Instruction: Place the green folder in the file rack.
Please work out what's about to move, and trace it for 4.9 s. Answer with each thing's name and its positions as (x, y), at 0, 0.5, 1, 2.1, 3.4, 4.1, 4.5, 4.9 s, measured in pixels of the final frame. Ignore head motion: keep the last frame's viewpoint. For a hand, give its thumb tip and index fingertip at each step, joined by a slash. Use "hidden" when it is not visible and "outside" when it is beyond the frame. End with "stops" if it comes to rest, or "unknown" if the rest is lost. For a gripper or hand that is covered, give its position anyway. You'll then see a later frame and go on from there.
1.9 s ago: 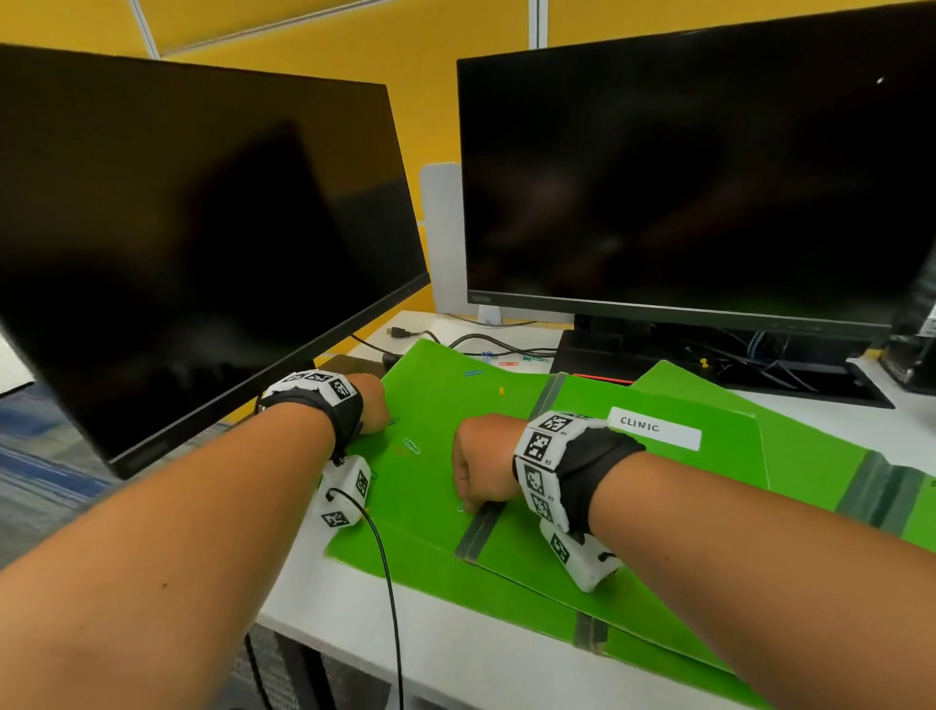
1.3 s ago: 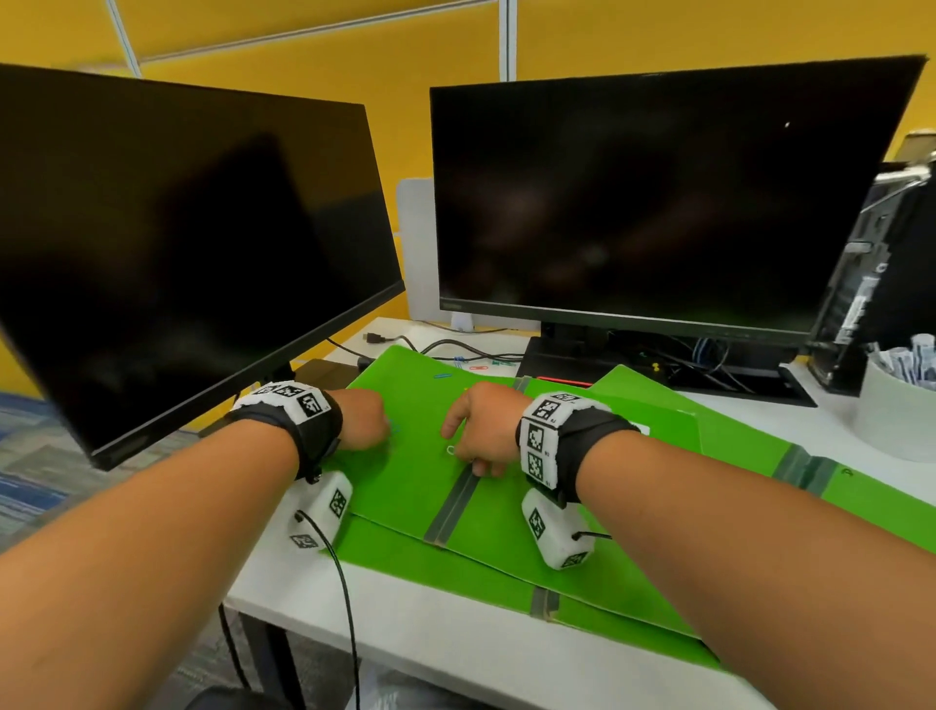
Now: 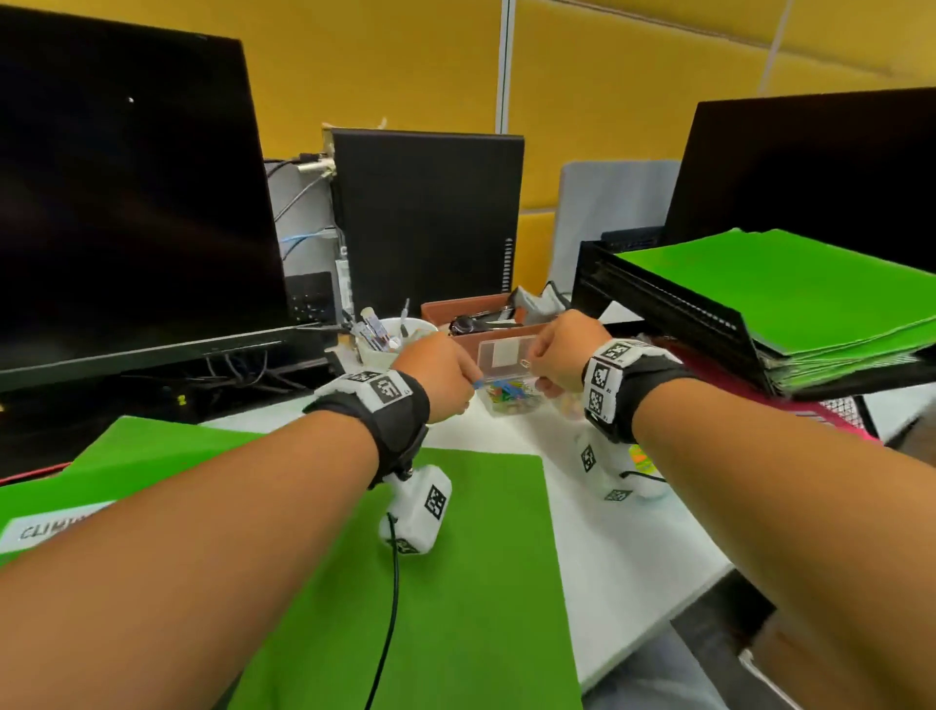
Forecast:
left hand: (461, 385)/(481, 387) (496, 369)/(500, 366) (469, 387)/(486, 388) outside outside outside outside outside
right hand: (534, 361)/(530, 370) (544, 351)/(541, 344) (499, 367)/(503, 368) outside outside outside outside (86, 459)/(88, 468)

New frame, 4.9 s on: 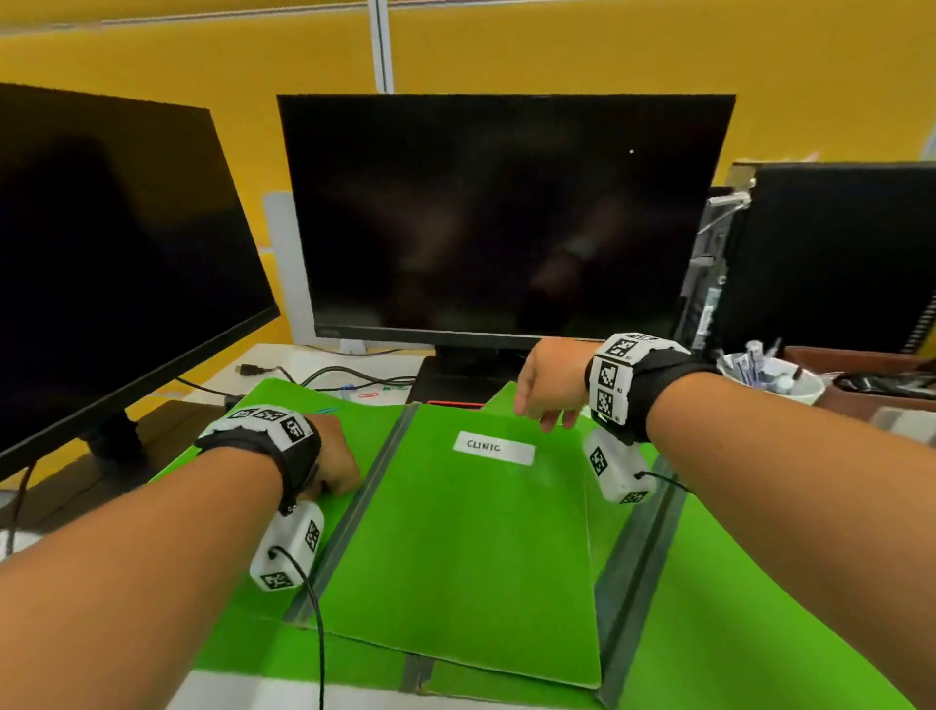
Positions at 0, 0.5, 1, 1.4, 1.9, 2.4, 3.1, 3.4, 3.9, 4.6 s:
left hand: (326, 490)/(330, 483) (549, 407)/(539, 426) outside outside (867, 424)/(894, 432) (513, 406)/(524, 412) (196, 505)/(164, 506) (171, 547)/(140, 534) (167, 552)/(141, 556) (180, 558)/(152, 566)
right hand: (531, 407)/(526, 413) (814, 445)/(800, 445) outside outside (908, 389)/(884, 400) (534, 387)/(531, 405) (255, 504)/(276, 490) (236, 518)/(255, 508) (237, 512)/(239, 513) (218, 554)/(231, 534)

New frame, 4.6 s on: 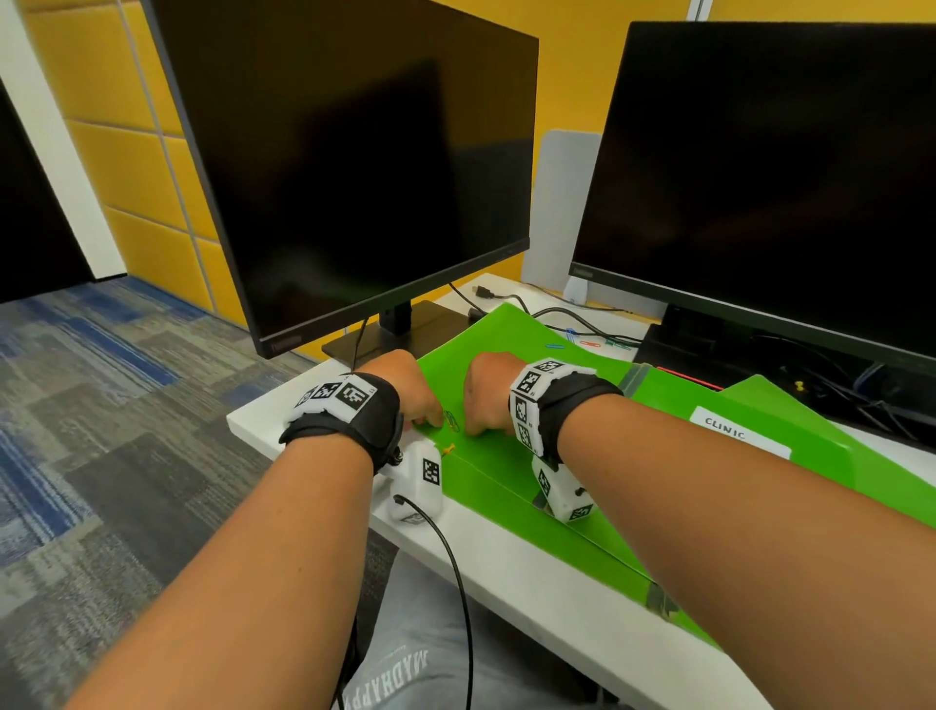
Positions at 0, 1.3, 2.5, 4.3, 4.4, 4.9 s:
dark green paper clip: (453, 422) hidden (626, 348) hidden hidden hidden
left hand: (445, 422)/(425, 420) (439, 416)/(432, 408) (617, 340)/(621, 363) outside outside (923, 436)/outside
right hand: (472, 430)/(482, 419) (460, 416)/(457, 405) (628, 360)/(639, 349) outside outside (935, 463)/(930, 467)

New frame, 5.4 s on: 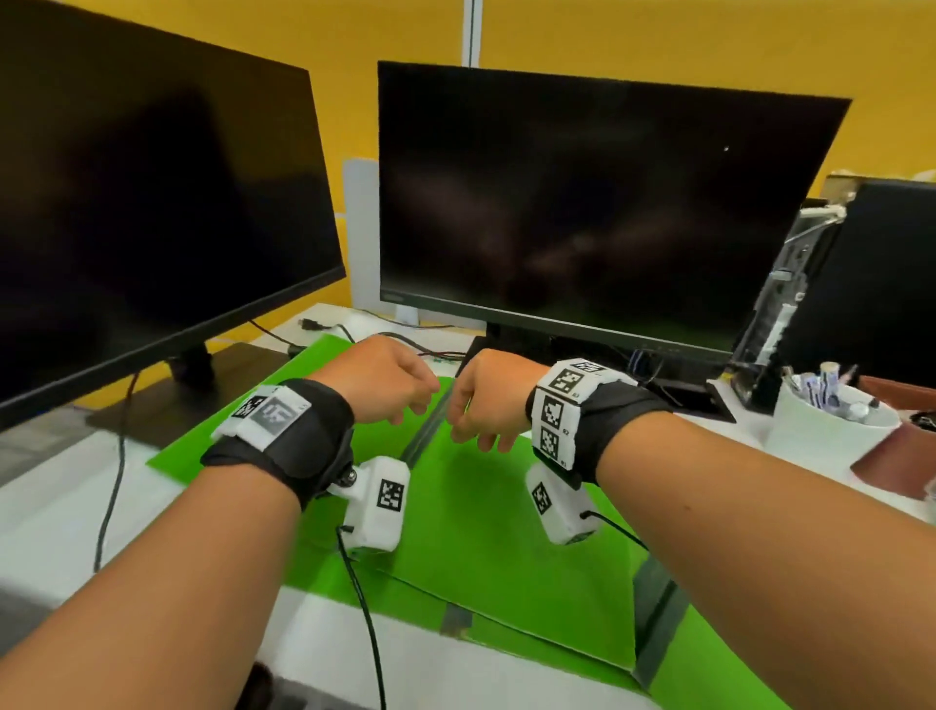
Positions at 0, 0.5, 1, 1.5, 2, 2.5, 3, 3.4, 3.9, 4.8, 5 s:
blue paper clip: (379, 372) (379, 372) (379, 372) (379, 372) (379, 372) (379, 372) hidden hidden hidden (474, 344) (581, 339)
blue paper clip: hidden hidden hidden (401, 357) (401, 357) (401, 357) (401, 357) (401, 357) (390, 350) (497, 354) (582, 366)
left hand: (428, 390)/(438, 393) (269, 443)/(284, 448) (208, 470)/(229, 478) (252, 434)/(268, 446) (358, 387)/(362, 386) (347, 370)/(365, 374) (378, 360)/(374, 360) (382, 374)/(365, 368) (372, 386)/(364, 384) (460, 347)/(460, 352) (563, 339)/(565, 344)
right hand: (454, 432)/(457, 430) (313, 500)/(300, 482) (236, 527)/(229, 509) (254, 481)/(269, 480) (365, 399)/(370, 393) (444, 378)/(447, 377) (415, 360)/(420, 357) (403, 352)/(415, 348) (404, 352)/(407, 356) (507, 350)/(512, 359) (597, 352)/(603, 355)

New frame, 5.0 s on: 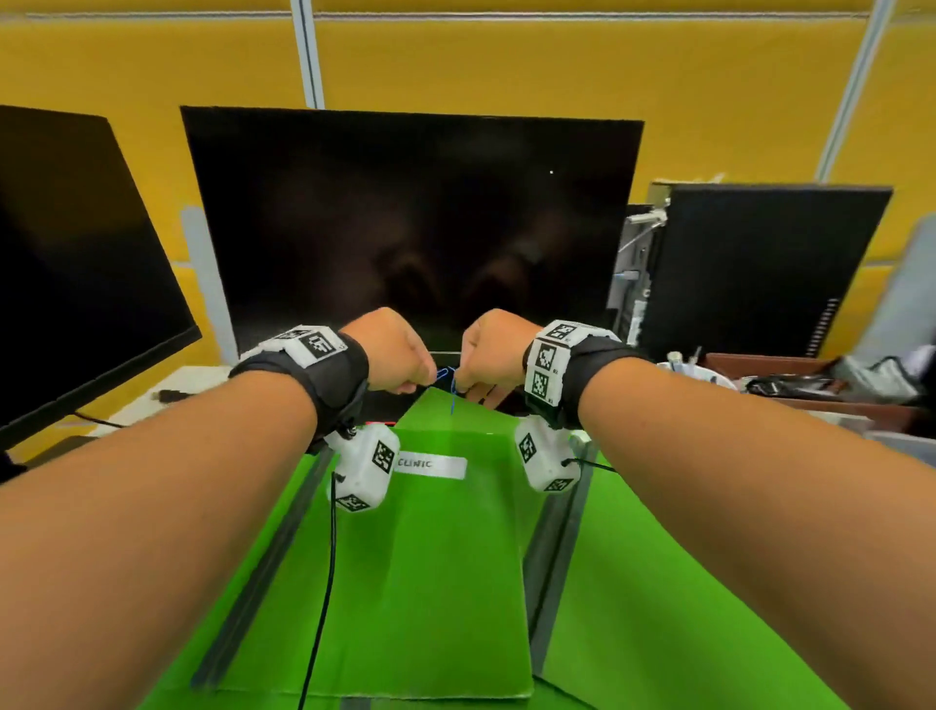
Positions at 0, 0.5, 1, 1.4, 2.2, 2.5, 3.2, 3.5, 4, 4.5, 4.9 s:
blue paper clip: (442, 375) (689, 395) hidden hidden hidden hidden hidden hidden hidden hidden hidden
blue paper clip: (453, 398) (723, 434) hidden hidden hidden hidden hidden hidden hidden hidden hidden
left hand: (427, 375)/(429, 381) (677, 408)/(673, 413) (783, 461)/(788, 464) (818, 439)/(820, 456) outside (907, 451)/(935, 445) (657, 412)/(671, 417) (454, 398)/(462, 405) (285, 414)/(280, 417) (297, 426)/(289, 420) (299, 422)/(284, 414)
right hand: (463, 382)/(471, 384) (743, 425)/(744, 418) (851, 454)/(847, 451) (899, 427)/(883, 435) outside outside (677, 428)/(686, 441) (485, 426)/(495, 429) (367, 411)/(365, 407) (333, 405)/(330, 408) (330, 395)/(322, 386)

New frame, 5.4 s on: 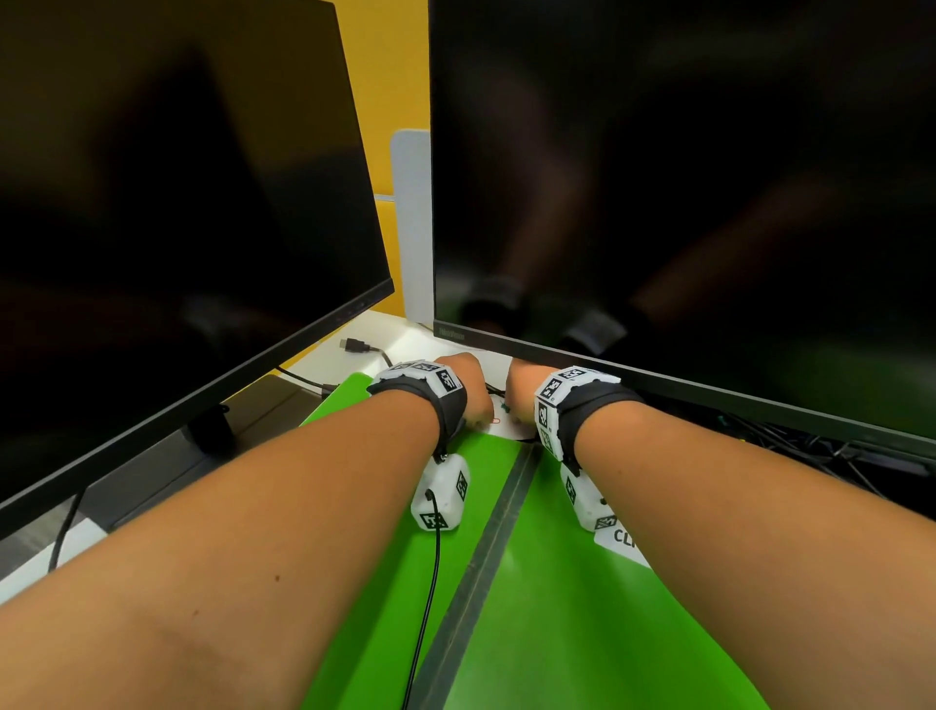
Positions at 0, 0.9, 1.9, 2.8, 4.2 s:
red paper clip: (493, 423) hidden (587, 446) hidden hidden
left hand: (492, 423)/(474, 408) (489, 413)/(477, 415) (581, 444)/(572, 458) outside outside
right hand: (512, 390)/(520, 391) (503, 418)/(520, 414) (617, 464)/(607, 454) outside outside

